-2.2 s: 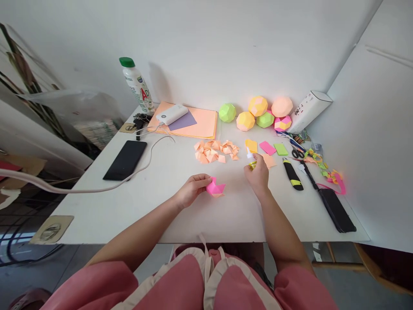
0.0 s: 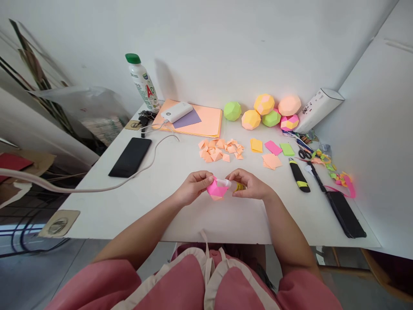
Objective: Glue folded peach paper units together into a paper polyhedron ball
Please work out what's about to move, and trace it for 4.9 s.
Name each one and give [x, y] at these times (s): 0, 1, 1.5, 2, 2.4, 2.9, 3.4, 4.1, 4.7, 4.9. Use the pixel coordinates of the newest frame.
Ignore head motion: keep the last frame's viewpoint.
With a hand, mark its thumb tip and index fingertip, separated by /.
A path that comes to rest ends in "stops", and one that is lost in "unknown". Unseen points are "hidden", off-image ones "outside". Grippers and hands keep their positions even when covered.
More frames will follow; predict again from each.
small glue bottle with white nozzle: [232, 184] [231, 184] [233, 178] [238, 174] [253, 158] stops
folded peach paper unit: hidden hidden hidden hidden hidden hidden [227, 158] [220, 173] [223, 178] [224, 179]
right hand: [233, 196]/[231, 182] [231, 195]/[231, 182] [234, 188]/[235, 175] [237, 183]/[238, 169] [247, 162]/[255, 153] [256, 164]/[266, 151] [222, 170]/[224, 160] [224, 179]/[222, 178] [226, 175]/[226, 178] [227, 176]/[227, 180]

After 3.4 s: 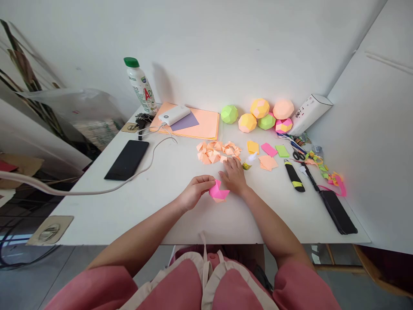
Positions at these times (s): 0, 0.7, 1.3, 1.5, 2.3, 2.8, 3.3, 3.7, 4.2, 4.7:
pink and peach partial paper ball: [219, 192] [216, 188] [219, 190] [219, 189] [219, 189] [220, 189] [220, 190] [220, 190] [221, 192] [224, 183]
folded peach paper unit: [225, 160] [219, 174] [222, 179] [223, 180] [223, 182] [222, 184] [221, 185] [221, 185] [222, 186] [227, 179]
left hand: [217, 182]/[213, 189] [213, 178]/[217, 183] [216, 182]/[217, 189] [215, 181]/[215, 188] [215, 181]/[215, 188] [215, 182]/[214, 189] [216, 183]/[213, 190] [217, 183]/[214, 190] [219, 186]/[216, 192] [218, 181]/[217, 172]
right hand: [220, 172]/[222, 162] [223, 181]/[221, 179] [225, 176]/[224, 179] [226, 178]/[226, 181] [226, 179]/[226, 183] [225, 181]/[225, 185] [223, 182]/[224, 186] [222, 182]/[223, 186] [219, 186]/[223, 191] [227, 178]/[228, 185]

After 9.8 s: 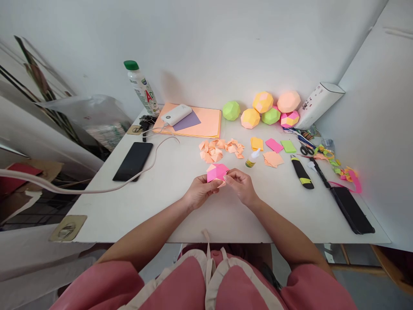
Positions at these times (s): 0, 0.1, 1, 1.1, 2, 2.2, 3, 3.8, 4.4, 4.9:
pink and peach partial paper ball: [217, 174] [217, 174] [217, 175] [216, 175] [203, 167] [204, 168] [206, 168] stops
small glue bottle with white nozzle: [253, 158] [253, 158] [253, 158] [253, 158] [227, 177] [225, 178] [224, 180] [227, 176] [224, 179] [236, 171]
left hand: [222, 181]/[219, 183] [222, 181]/[219, 182] [222, 182]/[220, 183] [221, 180]/[221, 180] [208, 167]/[207, 170] [209, 168]/[206, 171] [210, 168]/[209, 171] [211, 169]/[209, 171] [210, 168]/[208, 172] [208, 168]/[205, 172]
right hand: [226, 177]/[227, 182] [226, 177]/[227, 182] [225, 176]/[227, 183] [228, 173]/[227, 182] [226, 180]/[222, 173] [226, 181]/[222, 174] [223, 183]/[222, 177] [224, 180]/[225, 173] [224, 183]/[221, 175] [232, 174]/[232, 165]

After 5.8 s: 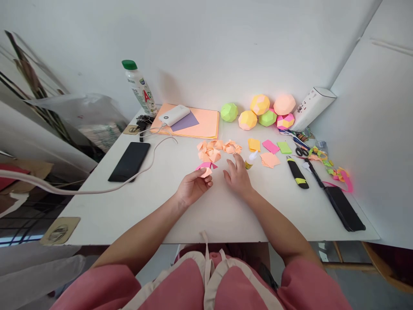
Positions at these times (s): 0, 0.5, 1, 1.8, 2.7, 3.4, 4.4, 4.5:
folded peach paper unit: hidden [230, 162] [229, 170] [221, 176] [221, 182] stops
left hand: [207, 168]/[201, 173] [208, 169]/[202, 175] [208, 169]/[204, 173] [213, 172]/[214, 171] [213, 173]/[215, 177] [214, 173]/[216, 176] stops
right hand: [226, 171]/[225, 163] [226, 172]/[225, 170] [231, 171]/[225, 172] [222, 179]/[221, 172] [222, 178]/[225, 183] stops

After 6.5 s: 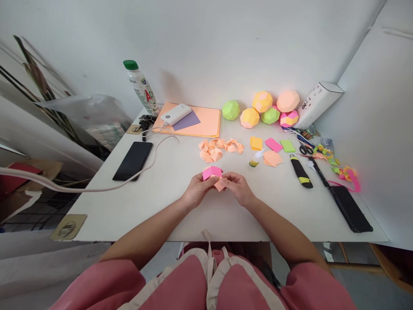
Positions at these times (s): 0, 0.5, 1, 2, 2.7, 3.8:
pink and peach partial paper ball: [213, 176] [214, 176] [212, 175] [203, 170] stops
small glue bottle with white nozzle: [257, 158] [257, 158] [257, 158] [227, 178] [227, 178] [225, 181]
folded peach paper unit: [221, 184] [220, 187] [218, 183] [209, 179] stops
left hand: [219, 176]/[223, 176] [221, 181]/[223, 181] [219, 178]/[222, 174] [209, 173]/[208, 173] stops
right hand: [221, 179]/[221, 182] [222, 178]/[222, 184] [237, 168]/[233, 172] [229, 183]/[221, 174] [226, 183]/[221, 176] [222, 185]/[219, 179]

